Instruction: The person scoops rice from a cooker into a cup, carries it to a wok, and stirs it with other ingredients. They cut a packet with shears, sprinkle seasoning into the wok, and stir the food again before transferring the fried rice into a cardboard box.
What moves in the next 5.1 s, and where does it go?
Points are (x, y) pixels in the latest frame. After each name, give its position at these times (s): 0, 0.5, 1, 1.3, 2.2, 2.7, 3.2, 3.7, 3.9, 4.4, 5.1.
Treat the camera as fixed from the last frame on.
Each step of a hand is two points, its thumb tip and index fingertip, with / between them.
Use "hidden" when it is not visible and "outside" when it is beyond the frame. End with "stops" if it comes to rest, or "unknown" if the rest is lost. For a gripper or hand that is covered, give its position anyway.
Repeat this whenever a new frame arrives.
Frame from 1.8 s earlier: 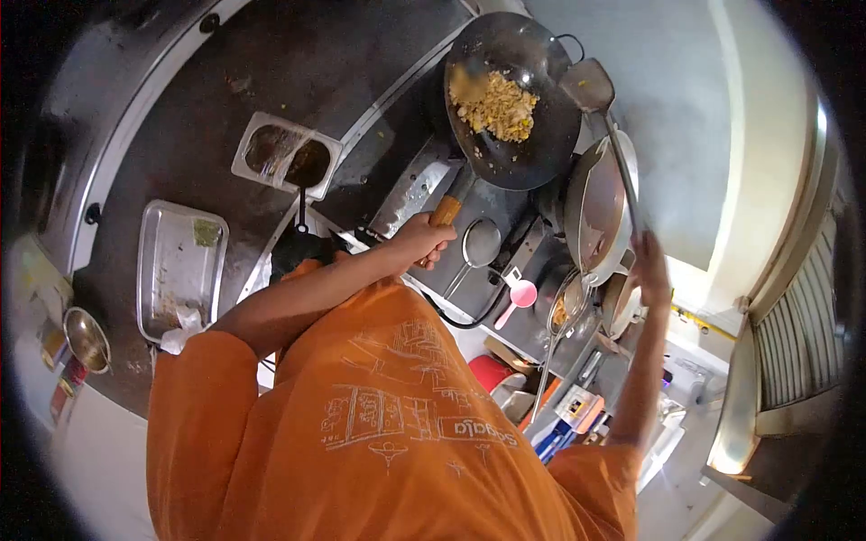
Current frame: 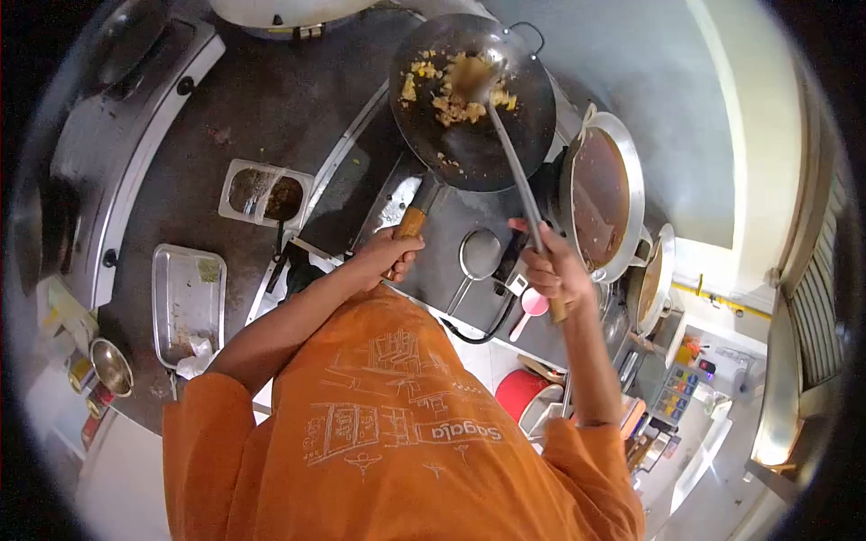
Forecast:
long metal spatula with wooden grip: (517, 176) (545, 150) (525, 191) (557, 183) (505, 172) (527, 142) (525, 177) (515, 167) (536, 136) (463, 153) (541, 166)
left hand: (423, 244)/(418, 243) (424, 244)/(418, 243) (424, 245)/(417, 243) (424, 245)/(418, 244) (369, 257)/(359, 270) (358, 265)/(363, 273) (361, 265)/(365, 272) (359, 268)/(352, 277) (353, 267)/(352, 276) (341, 263)/(337, 273) (417, 253)/(415, 251)
right hand: (545, 224)/(518, 226) (573, 201)/(568, 184) (551, 236)/(539, 207) (587, 230)/(573, 207) (522, 207)/(500, 192) (557, 201)/(553, 164) (568, 209)/(562, 184) (554, 197)/(555, 177) (577, 163)/(574, 140) (477, 195)/(479, 178) (570, 201)/(562, 169)

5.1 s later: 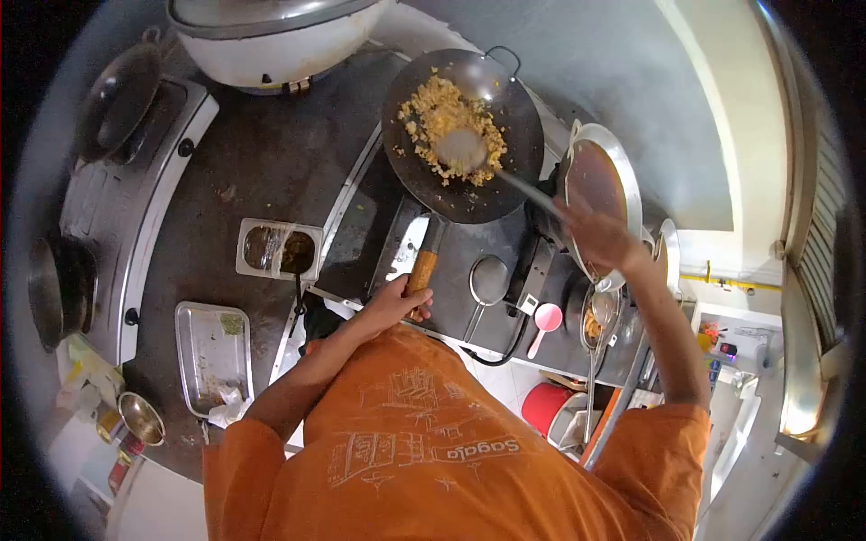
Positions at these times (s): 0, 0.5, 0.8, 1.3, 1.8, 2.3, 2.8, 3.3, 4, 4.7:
long metal spatula with wooden grip: (534, 195) (508, 180) (544, 201) (540, 133) (568, 132) (473, 190) (529, 200) (513, 168) (527, 172) (461, 203)
left hand: (429, 292)/(427, 289) (401, 293)/(410, 304) (426, 287)/(428, 290) (441, 277)/(430, 280) (438, 276)/(429, 278) stops
right hand: (565, 223)/(553, 195) (549, 224)/(542, 198) (579, 223)/(567, 202) (581, 149)/(565, 135) (608, 149)/(599, 133) (482, 228)/(485, 207) (550, 240)/(543, 221) (545, 222)/(543, 189) (568, 210)/(548, 188) (469, 235)/(463, 221)

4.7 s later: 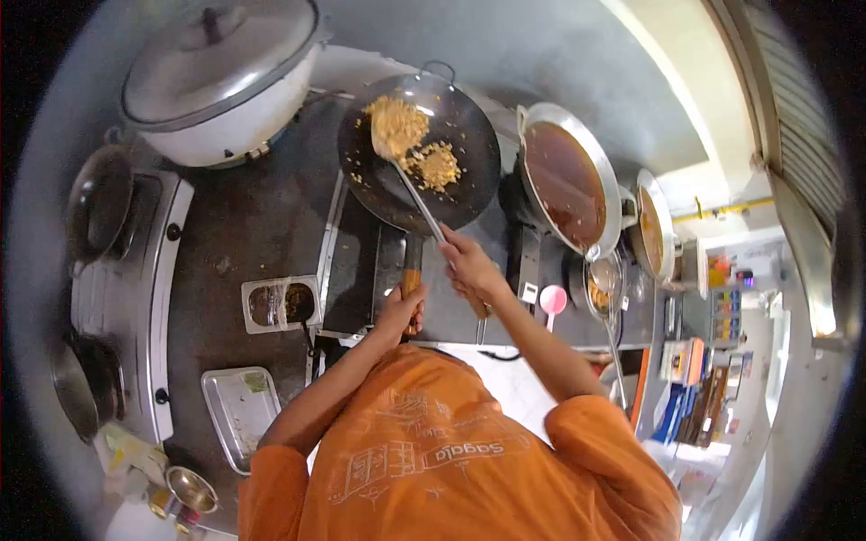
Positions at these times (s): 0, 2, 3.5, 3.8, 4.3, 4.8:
black wok with wooden handle: (418, 154) (439, 154) (431, 158) (435, 158) (423, 157) (421, 158)
long metal spatula with wooden grip: (429, 218) (504, 192) (503, 95) (494, 196) (450, 244) (445, 253)
left hand: (425, 286)/(419, 295) (420, 285)/(413, 294) (425, 286)/(416, 292) (416, 283)/(391, 269) (427, 270)/(429, 291) (425, 269)/(427, 292)
right hand: (443, 245)/(436, 233) (535, 205)/(521, 188) (540, 105)/(519, 94) (529, 219)/(517, 198) (460, 298)/(470, 298) (448, 300)/(457, 302)

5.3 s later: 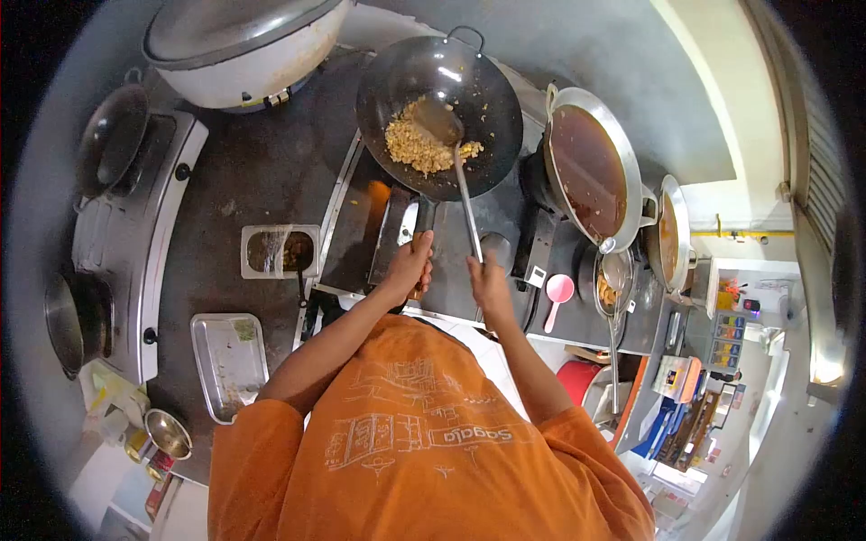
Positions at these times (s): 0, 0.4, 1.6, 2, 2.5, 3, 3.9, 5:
long metal spatula with wooden grip: (468, 212) (586, 118) (510, 178) (477, 182) (498, 137) (516, 181) (564, 116) (578, 91)
right hand: (471, 261)/(479, 261) (626, 133)/(628, 123) (558, 192)/(545, 186) (491, 190)/(469, 200) (529, 170)/(516, 136) (553, 198)/(532, 180) (582, 118)/(576, 115) (586, 94)/(587, 88)

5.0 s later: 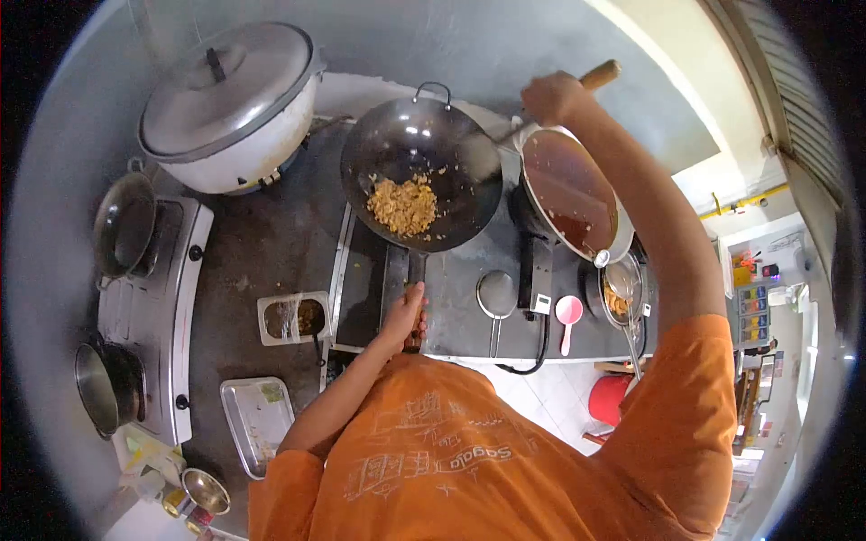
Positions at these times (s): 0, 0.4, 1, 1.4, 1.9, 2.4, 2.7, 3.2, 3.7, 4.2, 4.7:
long metal spatula with wooden grip: (532, 119) (467, 232) (480, 216) (476, 213) (485, 162) (542, 138) (469, 179) (424, 219) (475, 210) (475, 177) (505, 130)
left hand: (421, 284)/(427, 304) (423, 287)/(427, 307) (422, 287)/(427, 306) (401, 305)/(416, 326) (394, 359)/(391, 364) (387, 351)/(392, 360) (373, 356)/(379, 363) (353, 357)/(361, 365) (363, 361)/(368, 368) (381, 353)/(386, 360) (390, 344)/(394, 350)
right hand: (540, 120)/(540, 114) (490, 248)/(486, 248) (497, 229)/(495, 213) (500, 232)/(484, 217) (517, 178)/(503, 169) (549, 142)/(549, 139) (503, 184)/(501, 180) (439, 239)/(436, 229) (490, 225)/(485, 206) (502, 200)/(485, 184) (510, 137)/(504, 133)

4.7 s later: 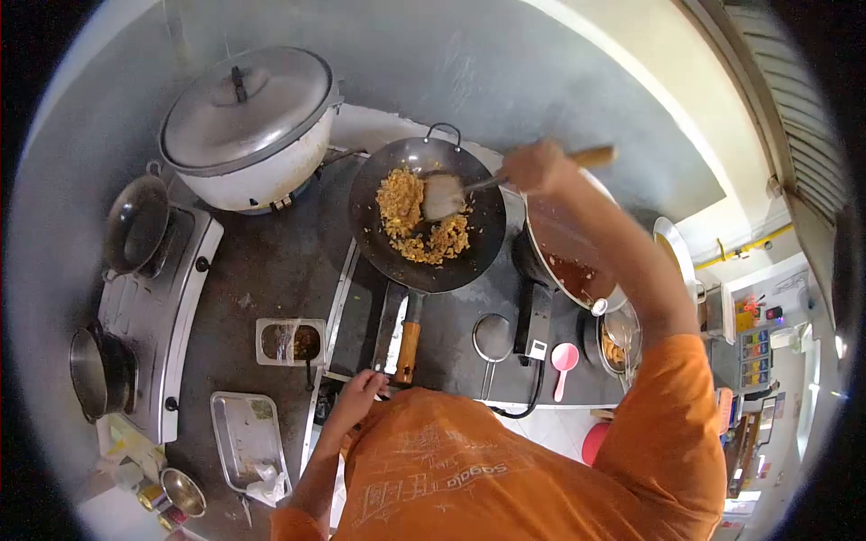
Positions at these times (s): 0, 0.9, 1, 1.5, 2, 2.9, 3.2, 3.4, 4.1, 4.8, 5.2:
long metal spatula with wooden grip: (509, 176) (545, 190) (524, 241) (454, 257) (478, 216) (504, 221) (511, 172) (488, 184) (469, 166) (533, 226) (436, 268)
left hand: (380, 377)/(384, 383) (356, 394)/(362, 401) (351, 395)/(357, 403) (345, 394)/(350, 401) (351, 391)/(356, 398) (396, 342)/(395, 339) (419, 338)/(419, 343) (412, 338)/(421, 348) (383, 369)/(392, 371) (372, 380)/(384, 376) (359, 381)/(372, 377)
right hand: (514, 183)/(508, 179) (545, 189)/(543, 187) (535, 238)/(534, 239) (463, 259)/(444, 260) (498, 239)/(487, 218) (498, 225)/(494, 216) (511, 181)/(512, 180) (497, 186)/(497, 183) (481, 166)/(483, 163) (538, 227)/(548, 216) (435, 259)/(426, 267)

